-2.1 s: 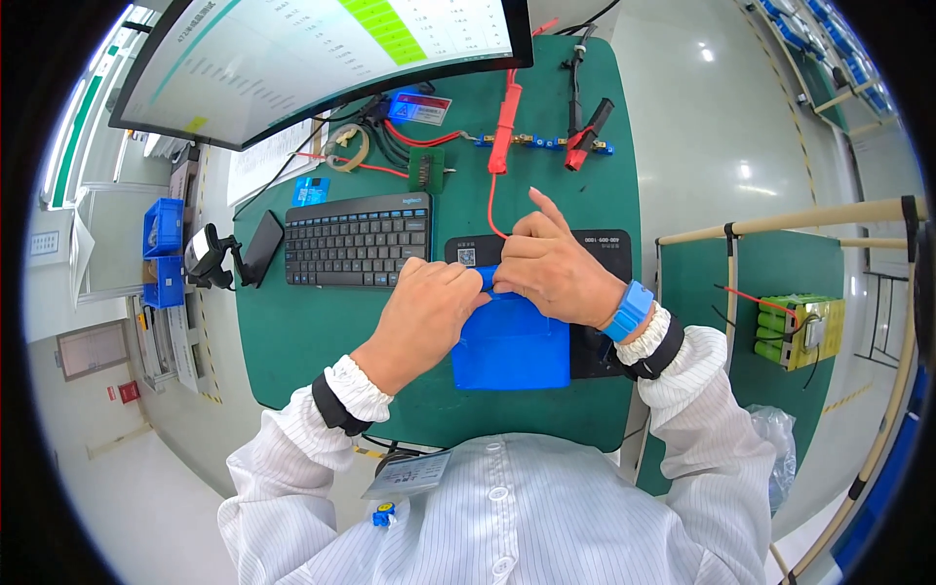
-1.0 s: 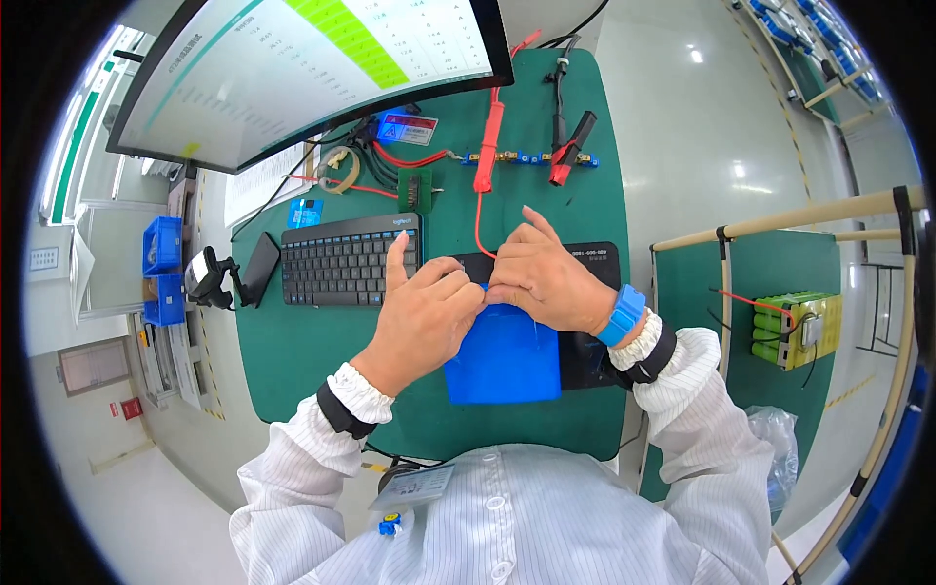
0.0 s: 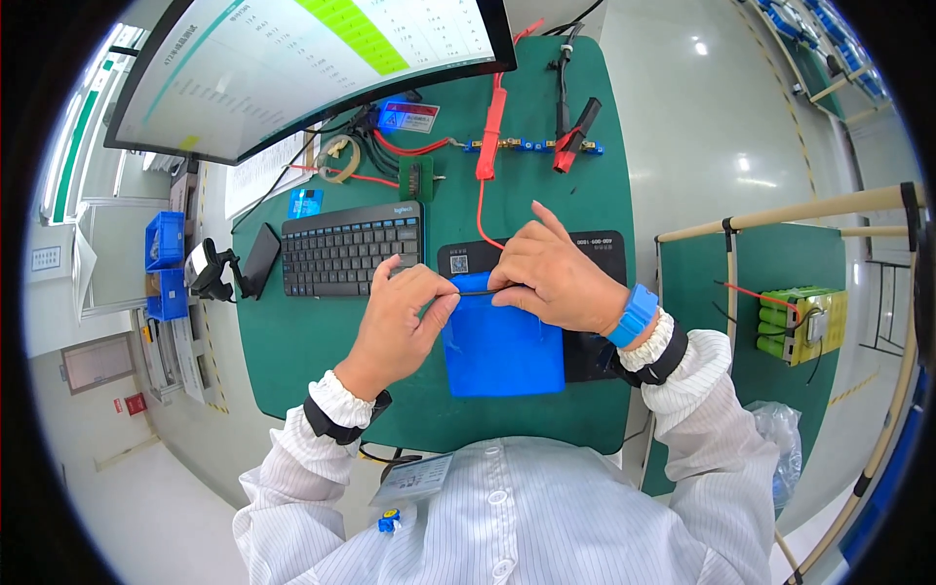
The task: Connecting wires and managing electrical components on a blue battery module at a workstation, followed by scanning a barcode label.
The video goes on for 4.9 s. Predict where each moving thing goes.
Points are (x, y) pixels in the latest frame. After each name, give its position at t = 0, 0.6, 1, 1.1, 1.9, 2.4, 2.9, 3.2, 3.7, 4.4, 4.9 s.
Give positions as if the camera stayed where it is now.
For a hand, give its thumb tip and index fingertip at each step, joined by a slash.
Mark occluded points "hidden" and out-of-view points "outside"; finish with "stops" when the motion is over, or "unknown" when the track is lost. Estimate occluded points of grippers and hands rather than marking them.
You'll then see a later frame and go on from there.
black battery lead wire: (477, 294) (477, 299) (530, 257) (507, 265) (586, 266) (589, 271) (586, 264) (564, 245) (522, 211) (532, 177) (535, 181)
thin black insulating sleeve: hidden hidden hidden (479, 270) (557, 269) (605, 269) (605, 256) (683, 223) (557, 217) hidden hidden
left hand: (453, 302)/(450, 299) (457, 313)/(449, 318) (400, 294)/(392, 301) (402, 285)/(399, 291) (578, 282)/(576, 276) (576, 285)/(571, 282) (579, 274)/(570, 272) (556, 266)/(545, 267) (531, 234)/(533, 229) (533, 192)/(538, 197) (541, 192)/(539, 204)
right hand: (503, 298)/(502, 291) (503, 294)/(506, 287) (542, 261)/(545, 258) (534, 263)/(536, 262) (599, 266)/(594, 260) (627, 273)/(625, 265) (624, 254)/(629, 254) (691, 227)/(692, 226) (575, 229)/(575, 219) (613, 178)/(611, 188) (576, 112)/(590, 140)

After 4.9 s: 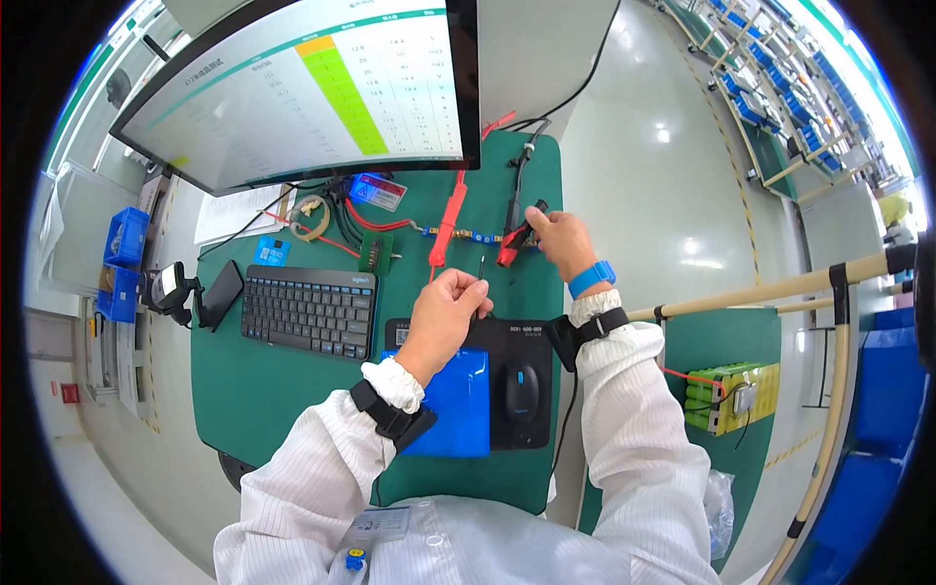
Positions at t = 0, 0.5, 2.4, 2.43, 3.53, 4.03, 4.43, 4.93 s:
black battery lead wire: (481, 269) (502, 265) (508, 261) (507, 261) (494, 295) stops
left hand: (485, 281)/(482, 291) (500, 279)/(496, 289) (509, 266)/(506, 282) (508, 266)/(505, 282) (345, 362)/(345, 345) (259, 402)/(241, 389) (262, 393)/(245, 382) (265, 395)/(247, 384)
right hand: (528, 208)/(537, 234) (548, 178)/(521, 201) (535, 181)/(524, 202) (534, 181)/(524, 202) (592, 258)/(591, 254) (422, 516)/(428, 501) (434, 498)/(434, 488) (545, 429)/(556, 416)

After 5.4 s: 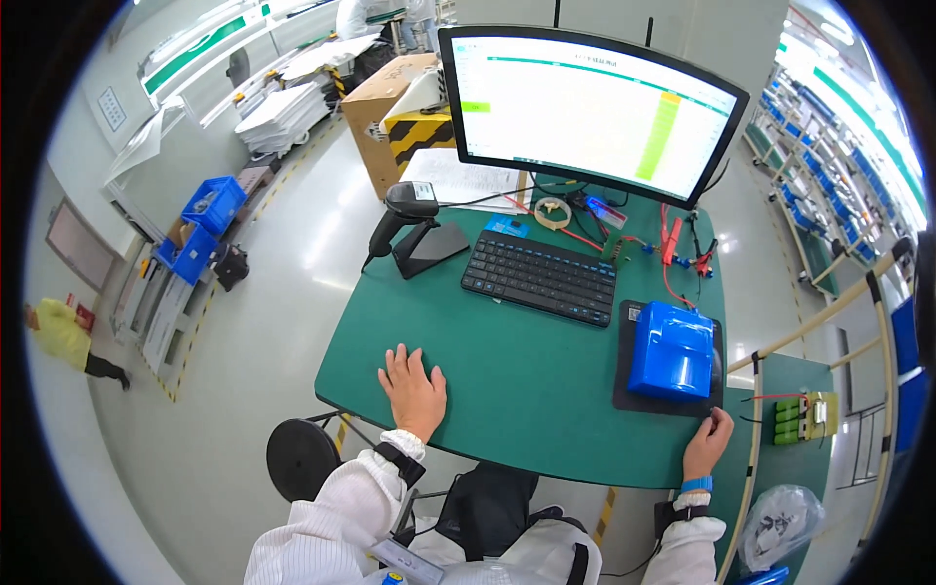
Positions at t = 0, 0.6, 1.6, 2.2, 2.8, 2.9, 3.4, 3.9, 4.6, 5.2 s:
right hand: (712, 420)/(717, 410) (709, 420)/(714, 413) (710, 360)/(713, 344) (702, 383)/(714, 356) stops

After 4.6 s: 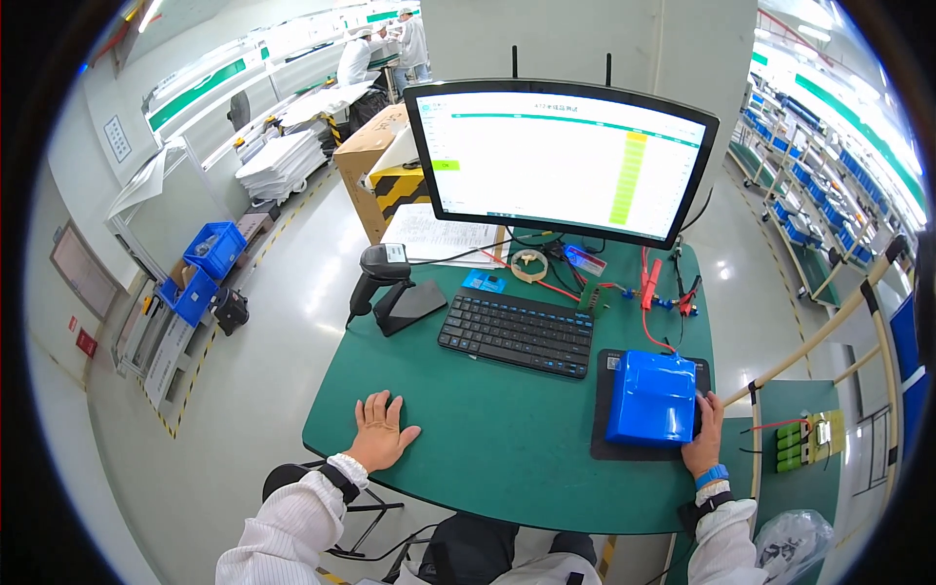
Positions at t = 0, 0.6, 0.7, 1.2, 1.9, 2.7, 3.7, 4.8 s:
black handheld barcode scanner: (380, 269) (380, 269) (380, 269) (380, 269) (380, 264) (461, 267) (462, 262) (373, 260)

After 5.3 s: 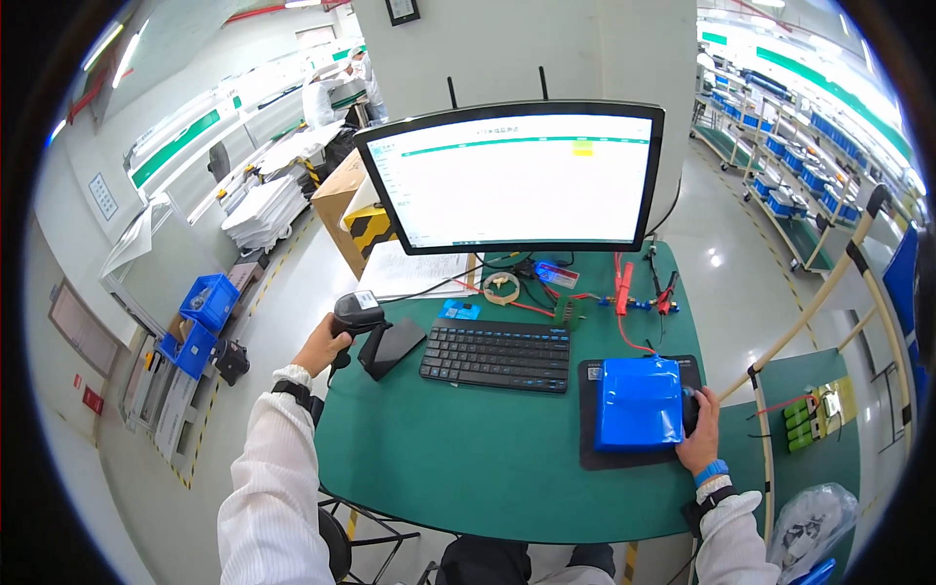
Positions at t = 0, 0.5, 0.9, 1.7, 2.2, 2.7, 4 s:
left hand: (354, 336)/(349, 321) (357, 349)/(341, 321) (378, 428)/(353, 394) unknown
right hand: (681, 421)/(700, 391) (683, 423)/(703, 393) (679, 422)/(699, 390) (682, 418)/(700, 388) (684, 418)/(699, 389) (684, 418)/(701, 389) (713, 452)/(736, 428)

